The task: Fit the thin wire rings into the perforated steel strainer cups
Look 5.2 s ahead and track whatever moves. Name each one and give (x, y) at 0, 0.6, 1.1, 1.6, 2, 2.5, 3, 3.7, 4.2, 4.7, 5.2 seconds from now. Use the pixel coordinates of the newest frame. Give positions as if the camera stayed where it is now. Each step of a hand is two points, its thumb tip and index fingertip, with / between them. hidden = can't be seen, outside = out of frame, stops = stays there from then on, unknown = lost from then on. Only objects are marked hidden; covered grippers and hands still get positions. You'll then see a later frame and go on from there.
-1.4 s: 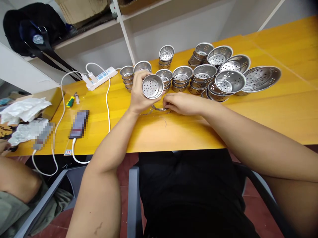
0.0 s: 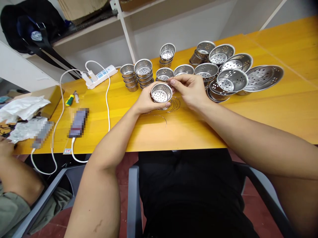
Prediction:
thin wire ring: (167, 83) (167, 81) (168, 79) (167, 80) (169, 80) (167, 83) (169, 85) (165, 91) (166, 91) (162, 89) (162, 90)
left hand: (170, 108)/(168, 85) (167, 102)/(159, 78) (167, 101)/(160, 78) (166, 103)/(159, 78) (165, 101)/(158, 77) (168, 102)/(161, 78) (172, 106)/(166, 81) (169, 101)/(165, 82) (168, 102)/(165, 83) (165, 100)/(159, 79) (166, 99)/(162, 78)
right hand: (166, 80)/(167, 83) (165, 80)/(167, 82) (170, 78)/(167, 77) (172, 80)/(169, 79) (172, 78)/(172, 79) (163, 86)/(169, 86) (163, 85)/(169, 84) (164, 98)/(169, 90) (162, 100)/(168, 93) (162, 94)/(165, 93) (164, 97)/(157, 93)

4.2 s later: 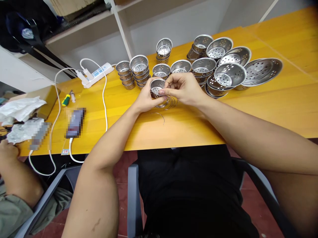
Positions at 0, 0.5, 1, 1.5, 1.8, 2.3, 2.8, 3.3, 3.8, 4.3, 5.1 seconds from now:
small perforated steel strainer cup: (158, 88) (154, 85) (157, 86) (156, 92) (156, 92) (154, 95) stops
thin wire ring: (160, 89) (156, 86) (158, 87) (156, 93) (156, 94) (155, 97) stops
left hand: (165, 100)/(162, 80) (161, 98)/(155, 76) (163, 97)/(158, 75) (161, 102)/(157, 86) (155, 101)/(156, 86) (125, 69)/(122, 81) (116, 78)/(106, 70) (127, 71)/(123, 73) (143, 97)/(145, 98) (144, 101)/(144, 104) (129, 77)/(115, 66)
right hand: (158, 97)/(164, 90) (158, 91)/(161, 90) (160, 95)/(154, 91) (165, 83)/(160, 70) (163, 84)/(159, 77) (164, 88)/(160, 84) (168, 92)/(161, 86) (172, 97)/(167, 99) (169, 99)/(161, 102) (168, 103)/(167, 108) (166, 97)/(162, 100)

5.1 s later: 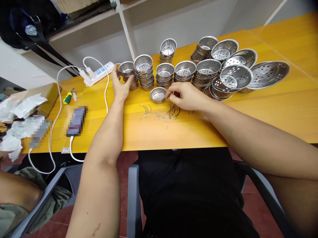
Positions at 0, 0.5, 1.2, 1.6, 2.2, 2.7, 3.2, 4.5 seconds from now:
small perforated steel strainer cup: (126, 68) (123, 71) (143, 74) (141, 74) (141, 75) (141, 75) (139, 73) (155, 81)
thin wire ring: hidden hidden hidden hidden hidden (162, 111) (164, 93) (173, 73)
left hand: (133, 77)/(118, 65) (132, 76)/(117, 67) (156, 79)/(138, 67) (154, 77)/(137, 67) (154, 79)/(139, 68) (155, 79)/(139, 68) (155, 77)/(134, 60) (160, 96)/(150, 66)
right hand: (169, 97)/(166, 100) (170, 97)/(164, 99) (153, 111)/(152, 112) (158, 110)/(156, 112) (168, 112)/(167, 114) (166, 112)/(166, 114) (164, 94)/(162, 95) (175, 75)/(174, 75)

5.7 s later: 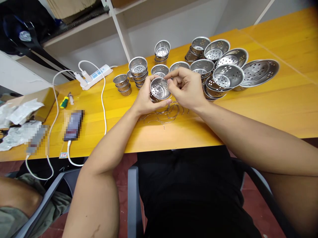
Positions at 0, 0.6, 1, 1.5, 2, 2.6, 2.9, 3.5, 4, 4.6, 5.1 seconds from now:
small perforated steel strainer cup: (160, 89) (153, 87) (156, 88) (157, 88) (153, 84) (155, 87) (153, 86) (154, 85) (154, 91) stops
thin wire ring: (164, 81) (159, 86) (159, 90) (159, 90) (156, 85) (155, 88) (154, 88) (154, 86) (154, 92) hidden hidden
left hand: (167, 105)/(160, 76) (160, 101)/(156, 78) (164, 100)/(159, 78) (164, 101)/(159, 77) (160, 96)/(152, 73) (163, 99)/(156, 76) (163, 97)/(153, 76) (159, 98)/(153, 73) (160, 102)/(154, 80) (141, 77)/(134, 79) (129, 79)/(114, 76)
right hand: (160, 81)/(164, 83) (158, 94)/(160, 88) (160, 98)/(165, 89) (156, 100)/(164, 93) (157, 93)/(160, 89) (160, 100)/(149, 91) (159, 98)/(150, 90) (159, 91)/(157, 79) (160, 94)/(156, 92) (160, 91)/(156, 87) (172, 106)/(164, 109)

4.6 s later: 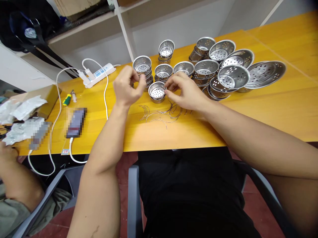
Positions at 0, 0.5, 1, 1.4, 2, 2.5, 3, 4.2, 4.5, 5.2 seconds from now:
small perforated steel strainer cup: (124, 79) (123, 79) (121, 77) (120, 76) (117, 74) (119, 69) (151, 81) (155, 83) stops
thin wire ring: hidden hidden hidden (166, 111) (162, 102) (164, 88) (176, 74) (179, 69) (179, 70) (172, 74)
left hand: (145, 76)/(137, 78) (132, 77)/(117, 74) (132, 79)/(117, 74) (132, 77)/(114, 71) (128, 74)/(113, 70) (132, 73)/(113, 60) (163, 95)/(147, 67) (166, 93)/(155, 72) (166, 93)/(152, 70) (166, 93)/(155, 74)
right hand: (164, 90)/(159, 86) (175, 106)/(167, 109) (171, 108)/(172, 112) (172, 111)/(171, 114) (166, 107)/(167, 107) (164, 92)/(164, 90) (174, 76)/(171, 75) (175, 72)/(174, 72) (174, 72)/(176, 73) (171, 75)/(172, 75)

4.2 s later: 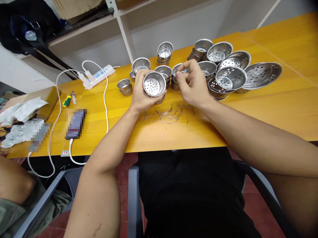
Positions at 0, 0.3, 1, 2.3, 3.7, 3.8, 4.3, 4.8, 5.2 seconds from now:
thin wire ring: (178, 71) (177, 71) (171, 76) (163, 88) (162, 82) (161, 83) (158, 86) (157, 88) (155, 84)
left hand: (165, 95)/(154, 74) (165, 95)/(151, 71) (165, 94)/(154, 76) (165, 104)/(160, 79) (163, 98)/(155, 75) (163, 98)/(155, 75) (163, 99)/(154, 73) (164, 101)/(157, 73) (161, 97)/(153, 72)
right hand: (174, 73)/(173, 73) (173, 73)/(175, 74) (170, 77)/(170, 76) (163, 97)/(163, 89) (163, 89)/(162, 84) (163, 90)/(162, 85) (163, 95)/(157, 90) (164, 97)/(154, 91) (161, 92)/(158, 82)

